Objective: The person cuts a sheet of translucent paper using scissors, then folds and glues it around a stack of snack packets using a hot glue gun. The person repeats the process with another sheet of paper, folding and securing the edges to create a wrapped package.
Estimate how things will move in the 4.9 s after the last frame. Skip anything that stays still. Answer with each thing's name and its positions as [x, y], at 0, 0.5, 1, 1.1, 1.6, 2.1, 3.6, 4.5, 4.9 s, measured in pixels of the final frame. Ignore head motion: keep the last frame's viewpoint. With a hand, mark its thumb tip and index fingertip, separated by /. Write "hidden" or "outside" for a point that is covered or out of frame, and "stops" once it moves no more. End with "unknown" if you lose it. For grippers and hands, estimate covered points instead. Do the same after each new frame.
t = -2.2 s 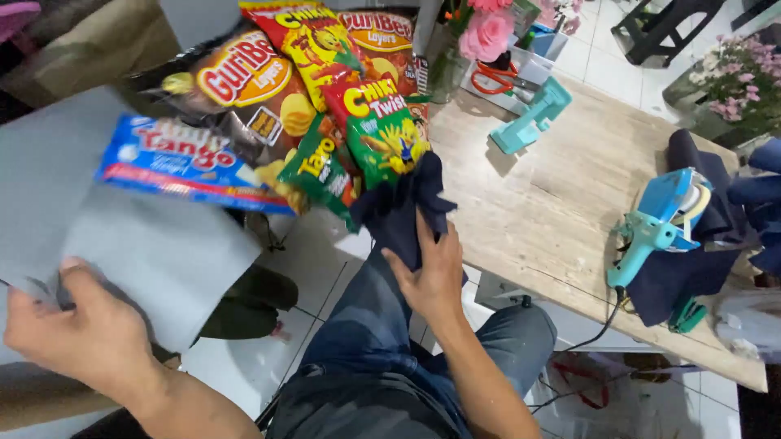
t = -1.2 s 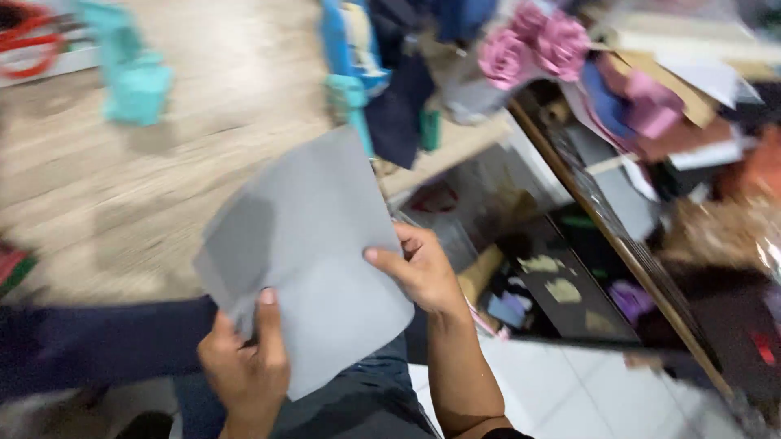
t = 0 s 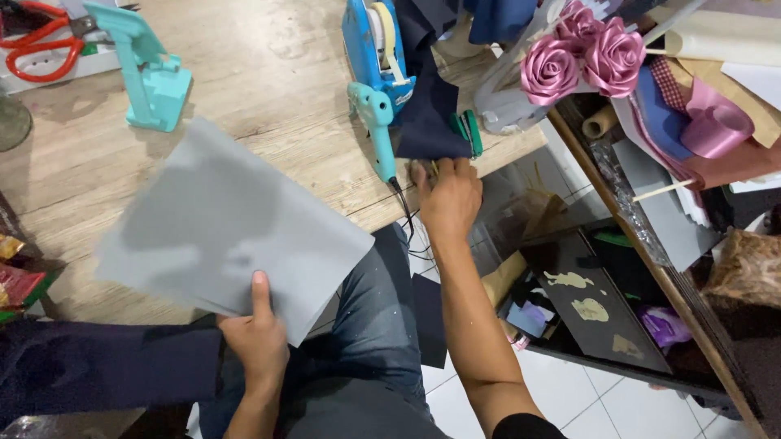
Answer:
folded translucent grey paper sheet: [232, 229] [301, 216] [331, 226] [327, 233] [258, 212] [231, 198] outside [107, 166] [225, 180]
gold-handled scissors: [430, 168] [447, 199] [462, 192] [451, 177] [408, 116] [385, 105] [307, 320] [347, 284] [361, 274]
left hand: [256, 276]/[246, 272] [298, 259]/[289, 248] [315, 263]/[313, 275] [314, 265]/[311, 290] [201, 270]/[212, 299] [178, 270]/[195, 294] outside/[34, 238] [105, 271]/[120, 249] [169, 277]/[185, 282]
right hand: [419, 167]/[438, 169] [443, 230]/[451, 226] [454, 253]/[435, 250] [418, 246]/[422, 231] [332, 198]/[367, 196] [311, 189]/[346, 186] [358, 361]/[338, 374] [410, 318]/[387, 345] [413, 304]/[389, 337]

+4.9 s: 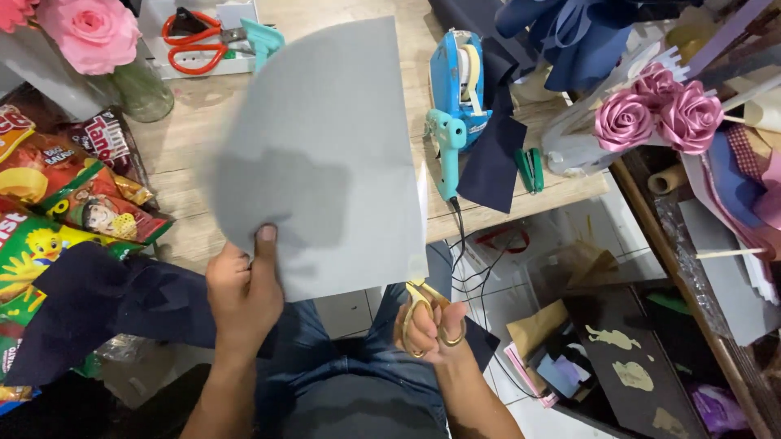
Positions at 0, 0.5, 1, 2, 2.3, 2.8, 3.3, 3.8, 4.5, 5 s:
folded translucent grey paper sheet: [323, 165] [290, 174] [377, 241] [519, 163] [560, 141] [503, 212] [392, 274] [355, 197] [332, 191] [331, 198]
gold-handled scissors: [417, 271] [402, 251] [467, 189] hidden hidden hidden hidden hidden hidden hidden
left hand: [266, 234]/[272, 244] [248, 243]/[266, 270] [306, 271]/[307, 305] [408, 252]/[411, 245] [426, 262]/[431, 260] [415, 269]/[435, 259] [336, 286]/[354, 261] [322, 258]/[314, 233] [341, 280]/[316, 250] [363, 235]/[349, 207]
right hand: [463, 307]/[432, 335] [459, 277]/[416, 317] [504, 223]/[462, 254] [550, 190]/[552, 196] [546, 168]/[565, 160] [512, 240]/[527, 218] [496, 224]/[454, 207] [435, 231]/[425, 219] [347, 254]/[334, 241] [372, 232]/[370, 204]

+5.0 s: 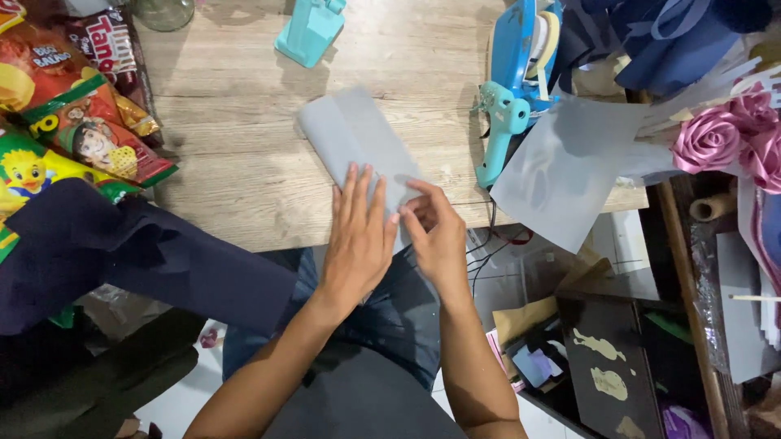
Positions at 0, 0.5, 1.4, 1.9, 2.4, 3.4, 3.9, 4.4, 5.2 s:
folded translucent grey paper sheet: [364, 165] [365, 160] [375, 165] [381, 169] [382, 177] [382, 177] [382, 177] [382, 177] [395, 200]
teal hot glue gun: [500, 126] [500, 126] [500, 126] [500, 126] [495, 115] [434, 208] [479, 99] [478, 107] [478, 107]
left hand: [396, 214]/[384, 180] [377, 200]/[356, 163] [383, 201]/[351, 159] [385, 201]/[357, 158] [392, 226]/[358, 159] [394, 232]/[362, 163] [419, 257]/[369, 165] [419, 262]/[371, 163] [398, 201]/[362, 153]
right hand: [403, 211]/[407, 181] [398, 207]/[405, 191] [396, 219]/[402, 202] [401, 237]/[390, 223] [473, 142]/[488, 146] [418, 225]/[437, 216] [457, 96]/[467, 101] [389, 200]/[368, 176] [398, 281]/[396, 239]

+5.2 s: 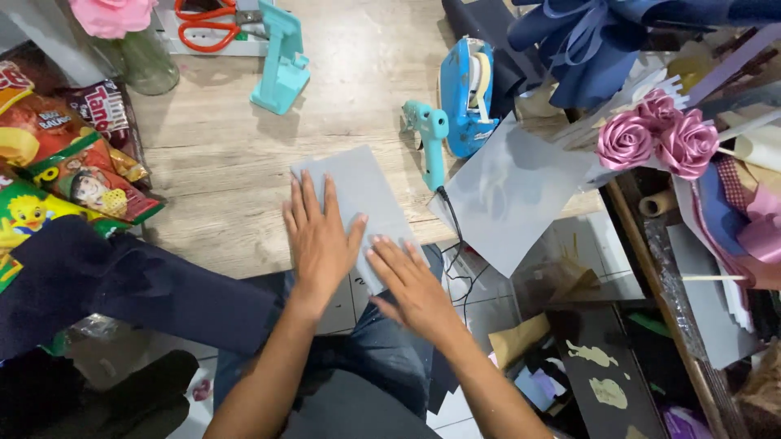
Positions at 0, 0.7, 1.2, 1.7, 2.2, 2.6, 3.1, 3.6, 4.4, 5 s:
snack packet bouquet with navy handle: [37, 213] [37, 213] outside [146, 239] [324, 199] [295, 195] [260, 234] [341, 187] [180, 174] [198, 167]
folded translucent grey paper sheet: [360, 217] [45, 239] outside outside [79, 288] [246, 302] [78, 236] [226, 174] [305, 202] [307, 201]
left hand: [365, 220]/[328, 179] [188, 310]/[19, 361] outside outside [151, 315]/[142, 307] [219, 278]/[216, 261] [149, 320]/[181, 265] [333, 222]/[249, 108] [218, 299]/[249, 240] [186, 325]/[114, 230]
right hand: [373, 295]/[365, 253] [286, 301]/[277, 273] [160, 317]/[175, 266] [281, 329]/[297, 269] [405, 314]/[440, 277] [383, 317]/[414, 277] [374, 343]/[405, 290] [353, 325]/[349, 289] [261, 351]/[248, 334] [385, 206]/[390, 190]

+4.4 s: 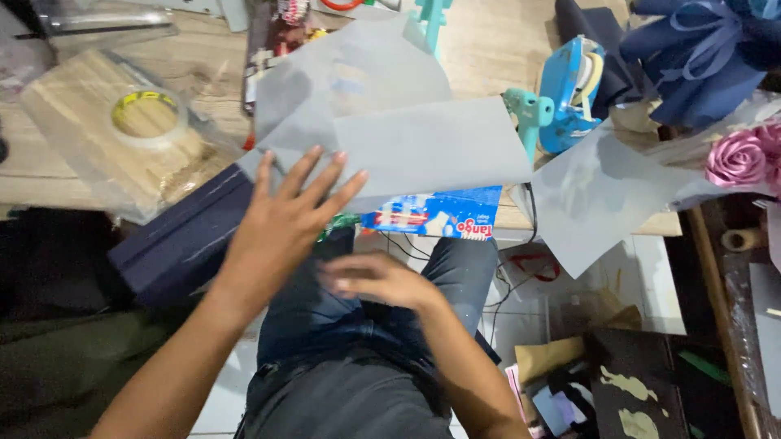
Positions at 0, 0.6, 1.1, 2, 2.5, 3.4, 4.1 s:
snack packet bouquet with navy handle: [317, 104] [336, 100] [311, 108] [335, 87] [344, 82] stops
folded translucent grey paper sheet: [427, 149] [411, 156] [362, 198] [364, 178] [369, 148] [351, 177] [344, 184]
left hand: [320, 225]/[365, 175] [289, 242]/[262, 138] [184, 195]/[188, 90] [228, 72]/[233, 14] [395, 183]/[385, 121] [387, 191]/[368, 129] [379, 199]/[364, 144]
right hand: [339, 286]/[324, 270] [483, 176]/[485, 164] [444, 247]/[446, 227] [436, 239]/[433, 237] [416, 229]/[408, 229] [426, 211]/[426, 195] [413, 225]/[417, 202]

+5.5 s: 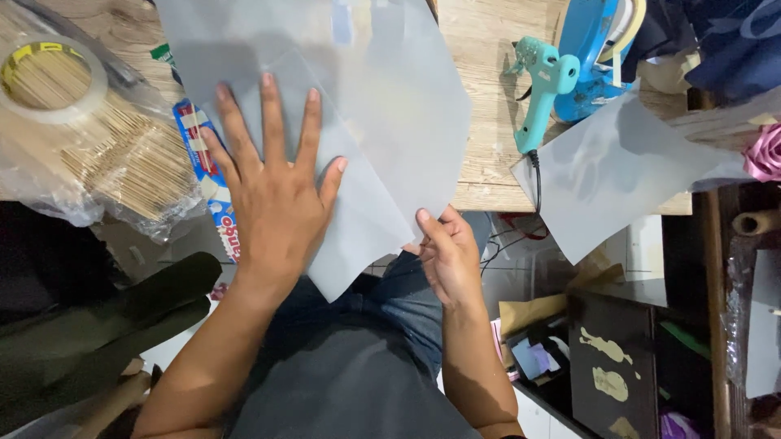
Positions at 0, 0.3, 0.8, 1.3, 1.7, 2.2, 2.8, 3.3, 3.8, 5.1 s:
teal hot glue gun: [544, 85] [544, 85] [544, 85] [544, 85] [544, 85] [544, 85] [547, 72] [446, 53] [383, 24] [455, 156]
left hand: [346, 156]/[316, 89] [352, 155]/[314, 84] [350, 153]/[309, 82] [341, 144]/[309, 81] [341, 144]/[309, 80] [342, 147]/[308, 80] [337, 148]/[306, 80] [334, 148]/[296, 82] [330, 147]/[291, 85] [350, 156]/[307, 76]
right hand: [422, 213]/[413, 194] [423, 213]/[415, 192] [426, 213]/[415, 199] [409, 227]/[417, 193] [407, 226]/[411, 198] [414, 223]/[413, 197] [520, 103]/[540, 106] [426, 73]/[426, 129] [362, 53]/[402, 88] [445, 172]/[474, 204]

